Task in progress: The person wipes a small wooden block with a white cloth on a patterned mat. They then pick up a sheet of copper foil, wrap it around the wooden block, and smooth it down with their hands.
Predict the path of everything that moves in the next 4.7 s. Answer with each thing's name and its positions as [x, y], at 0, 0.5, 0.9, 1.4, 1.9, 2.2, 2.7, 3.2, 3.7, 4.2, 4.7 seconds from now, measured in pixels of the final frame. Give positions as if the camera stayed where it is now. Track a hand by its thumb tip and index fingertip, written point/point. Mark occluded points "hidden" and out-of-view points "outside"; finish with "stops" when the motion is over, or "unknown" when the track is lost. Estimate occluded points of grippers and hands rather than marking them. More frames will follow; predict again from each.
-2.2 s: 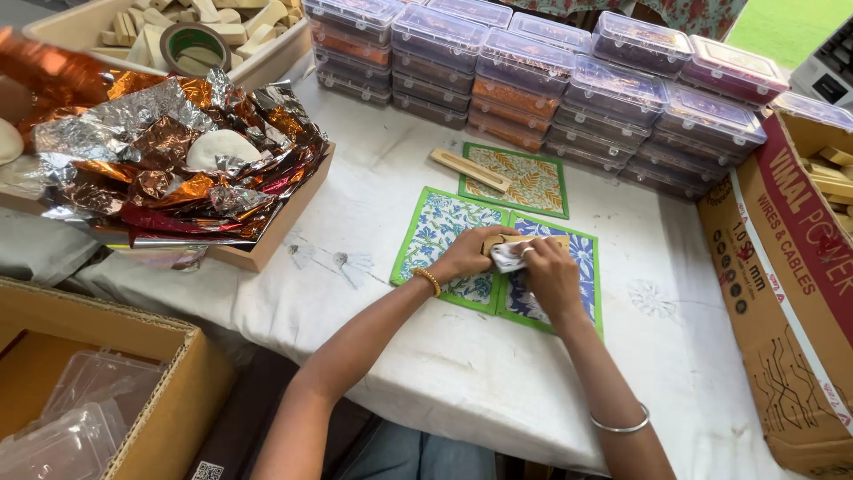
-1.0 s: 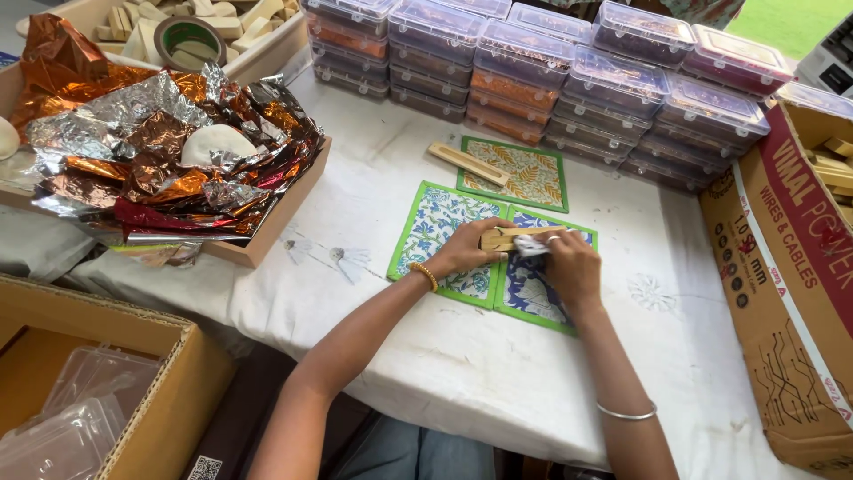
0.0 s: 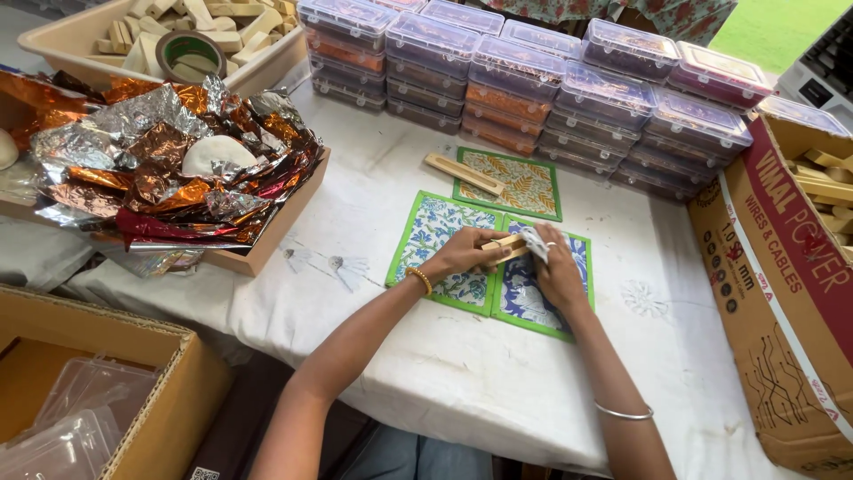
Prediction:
slotted wooden block: [513, 247] [521, 245] [512, 247] [506, 247] [531, 249] [518, 243] [528, 245] [518, 252] [515, 248] stops
white cloth: [536, 244] [501, 252] [528, 246] [523, 246] [503, 250] [537, 241] [504, 248] [531, 247] [560, 245] [571, 235] [562, 234]
left hand: [508, 252]/[509, 236] [494, 224]/[491, 251] [479, 211]/[502, 239] [504, 258]/[508, 241] [501, 243]/[503, 217] [490, 225]/[506, 226] [496, 234]/[497, 214] [494, 247]/[504, 207] [500, 252]/[495, 233] [501, 245]/[497, 244] [504, 251]/[497, 251]
right hand: [537, 253]/[533, 225] [511, 261]/[501, 226] [528, 256]/[534, 226] [534, 257]/[523, 240] [496, 272]/[498, 229] [537, 250]/[531, 232] [506, 260]/[497, 229] [526, 250]/[528, 230] [517, 267]/[542, 223] [585, 245]/[594, 242] [568, 241]/[574, 231]

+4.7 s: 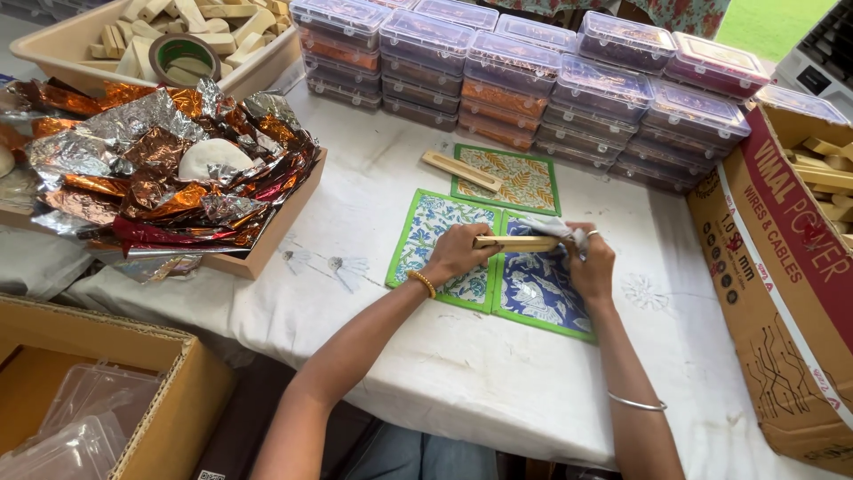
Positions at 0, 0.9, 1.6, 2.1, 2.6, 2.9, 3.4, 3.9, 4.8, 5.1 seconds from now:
slotted wooden block: [517, 243] [506, 241] [518, 231] [514, 226] [507, 235] [513, 232] [508, 226] [509, 233] stops
white cloth: [557, 231] [526, 239] [506, 235] [496, 236] [518, 228] [492, 237] [521, 224] [530, 225] [529, 220] [495, 228]
left hand: [500, 249]/[493, 248] [503, 245]/[490, 209] [491, 243]/[490, 203] [484, 237]/[487, 199] [483, 238]/[491, 197] [482, 235]/[482, 191] [492, 231]/[489, 197] [493, 236]/[492, 204] [480, 233]/[494, 196] [497, 223]/[490, 180]
right hand: [563, 237]/[569, 227] [549, 257]/[525, 230] [525, 246]/[507, 222] [513, 253]/[496, 221] [537, 251]/[524, 216] [502, 260]/[493, 227] [525, 239]/[526, 228] [534, 237]/[536, 229] [528, 226]/[525, 225] [487, 237]/[491, 227]

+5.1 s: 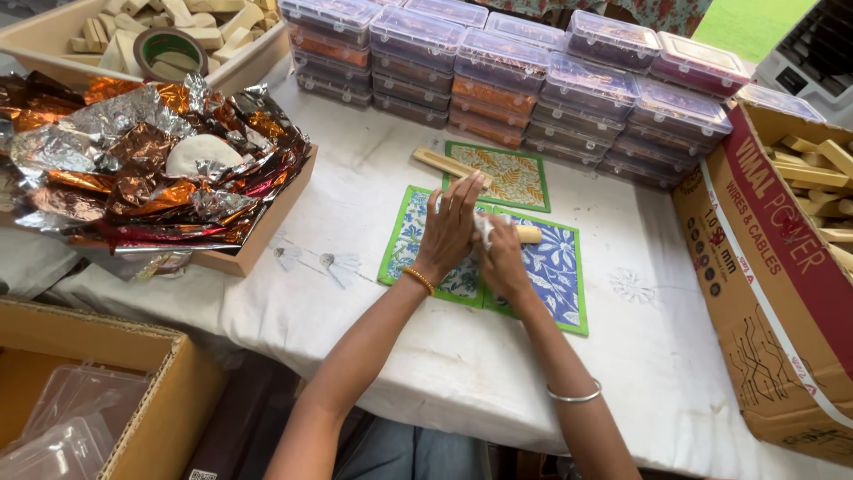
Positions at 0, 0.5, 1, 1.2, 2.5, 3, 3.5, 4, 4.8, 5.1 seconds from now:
white cloth: [484, 225] [497, 225] [521, 220] [505, 219] [540, 206] [544, 217] [557, 219] [558, 219] [569, 212] [559, 219]
left hand: [485, 220]/[478, 178] [478, 213]/[483, 182] [483, 226]/[491, 192] [476, 220]/[492, 200] [481, 228]/[483, 223] [472, 230]/[476, 228] [483, 232]/[486, 228] [485, 234]/[484, 231] [489, 244]/[490, 251] [479, 234]/[477, 234]
right hand: [476, 234]/[479, 224] [492, 230]/[495, 228] [522, 226]/[520, 232] [505, 227]/[504, 229] [540, 216]/[535, 220] [552, 219]/[539, 230] [555, 219]/[548, 224] [563, 219]/[543, 225] [569, 220]/[555, 217] [562, 221]/[546, 223]

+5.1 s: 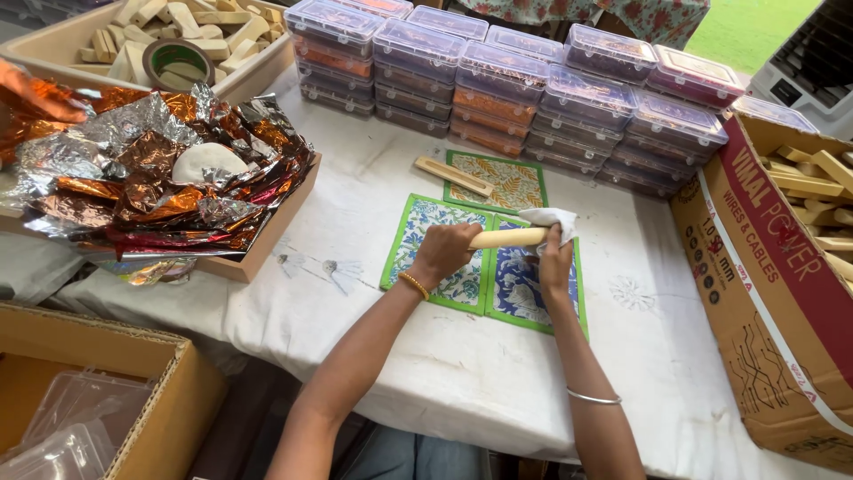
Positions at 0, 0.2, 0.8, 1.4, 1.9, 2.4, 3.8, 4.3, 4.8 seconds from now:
slotted wooden block: [508, 237] [505, 234] [502, 211] [512, 201] [536, 233] [520, 222] [518, 213] [537, 233] [529, 222]
white cloth: [553, 221] [553, 219] [556, 222] [514, 210] [562, 218] [521, 226] [512, 235] [568, 223] [544, 217]
left hand: [475, 237]/[473, 237] [479, 245]/[477, 246] [488, 230]/[477, 253] [493, 229]/[486, 256] [510, 267]/[493, 272] [490, 249]/[478, 248] [496, 253]/[485, 252] [506, 270]/[487, 267] [499, 263]/[486, 260]
right hand: [556, 223]/[540, 226] [552, 225]/[543, 228] [576, 225]/[550, 219] [525, 223]/[507, 210] [572, 218]/[556, 205] [529, 226]/[517, 216] [519, 229]/[507, 228] [565, 219]/[557, 213] [546, 214]/[533, 212]

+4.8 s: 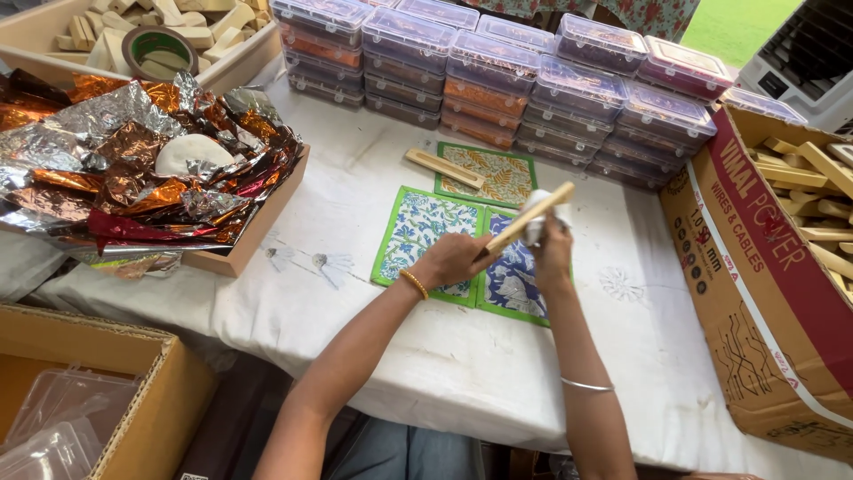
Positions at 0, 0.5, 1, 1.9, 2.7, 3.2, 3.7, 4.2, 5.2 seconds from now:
slotted wooden block: [529, 217] [497, 205] [494, 227] [499, 229] [497, 231] [498, 232] [497, 231] [503, 237] [494, 231]
white cloth: [544, 213] [525, 218] [508, 228] [484, 233] [521, 232] [485, 233] [481, 233] [472, 223] [518, 220]
left hand: [499, 259]/[485, 255] [479, 227]/[478, 242] [468, 209]/[477, 226] [469, 210]/[474, 236] [469, 213]/[475, 229] [468, 215]/[471, 233] [471, 218]/[474, 231] [463, 210]/[471, 233] [475, 217]/[471, 229]
right hand: [546, 210]/[533, 207] [518, 226]/[527, 223] [513, 238]/[510, 227] [495, 233]/[492, 233] [530, 236]/[526, 236] [499, 234]/[490, 231] [494, 234]/[488, 229] [474, 242]/[476, 219] [515, 233]/[519, 221]

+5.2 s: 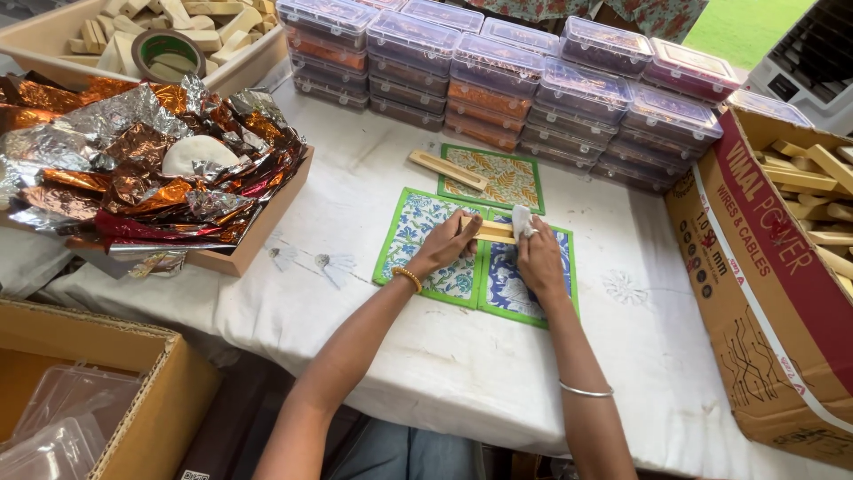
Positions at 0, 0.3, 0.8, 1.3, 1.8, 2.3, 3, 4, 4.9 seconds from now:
slotted wooden block: [498, 232] [505, 234] [503, 237] [485, 215] [492, 198] [511, 209] [516, 233] [500, 226] [503, 231]
white cloth: [522, 221] [470, 216] [473, 218] [513, 223] [512, 220] [497, 202] [554, 202] [535, 220] [540, 212]
left hand: [480, 219]/[475, 230] [479, 223]/[471, 233] [481, 225]/[472, 223] [482, 219]/[475, 204] [499, 237]/[494, 205] [492, 232]/[489, 220] [504, 243]/[502, 232] [478, 224]/[469, 220] [492, 236]/[472, 239]
right hand: [519, 235]/[523, 223] [471, 244]/[472, 225] [477, 242]/[480, 224] [506, 231]/[514, 239] [504, 224]/[507, 223] [501, 220]/[502, 194] [549, 212]/[549, 212] [529, 219]/[524, 229] [532, 211]/[532, 209]

